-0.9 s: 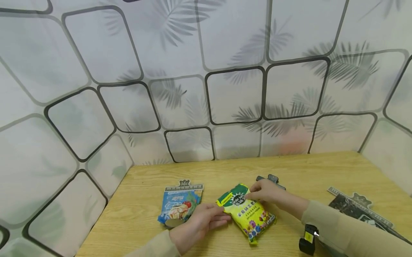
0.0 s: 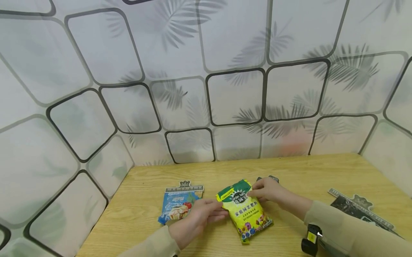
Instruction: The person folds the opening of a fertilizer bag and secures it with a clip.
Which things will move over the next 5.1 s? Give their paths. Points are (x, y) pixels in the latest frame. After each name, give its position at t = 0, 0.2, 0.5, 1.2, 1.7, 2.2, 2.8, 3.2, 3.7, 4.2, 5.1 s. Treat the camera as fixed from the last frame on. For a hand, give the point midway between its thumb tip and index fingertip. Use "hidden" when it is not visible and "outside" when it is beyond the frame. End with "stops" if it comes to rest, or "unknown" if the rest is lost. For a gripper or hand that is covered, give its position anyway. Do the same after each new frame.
yellow and green fertilizer bag: (245, 211) (245, 210) (244, 208) (243, 206) (242, 204) (242, 202) (241, 200) (241, 199) (240, 196) (239, 195) (239, 193)
left hand: (224, 204) (224, 203) (223, 201) (223, 197) (223, 195) (222, 193) (222, 191) (221, 189) (221, 187) stops

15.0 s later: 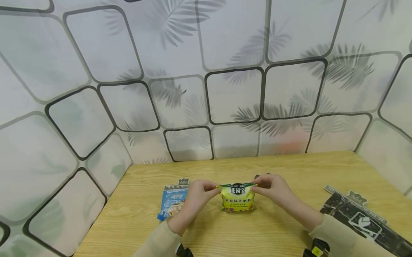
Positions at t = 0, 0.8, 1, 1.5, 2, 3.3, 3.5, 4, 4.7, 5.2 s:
right hand: (250, 187) (250, 183) (250, 181) (254, 175) (258, 170) (267, 167) (268, 166) (270, 167) (271, 169) (270, 171)

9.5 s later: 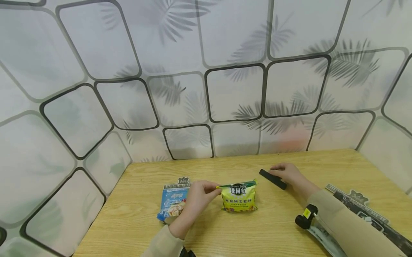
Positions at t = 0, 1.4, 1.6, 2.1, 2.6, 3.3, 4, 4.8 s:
dark gray bag clip: (273, 178) (273, 178) (273, 177) (272, 178) (268, 178) (262, 177) (257, 178) (258, 174)
right hand: (270, 169) (269, 168) (269, 168) (266, 169) (262, 170) (255, 171) (250, 173) (250, 170)

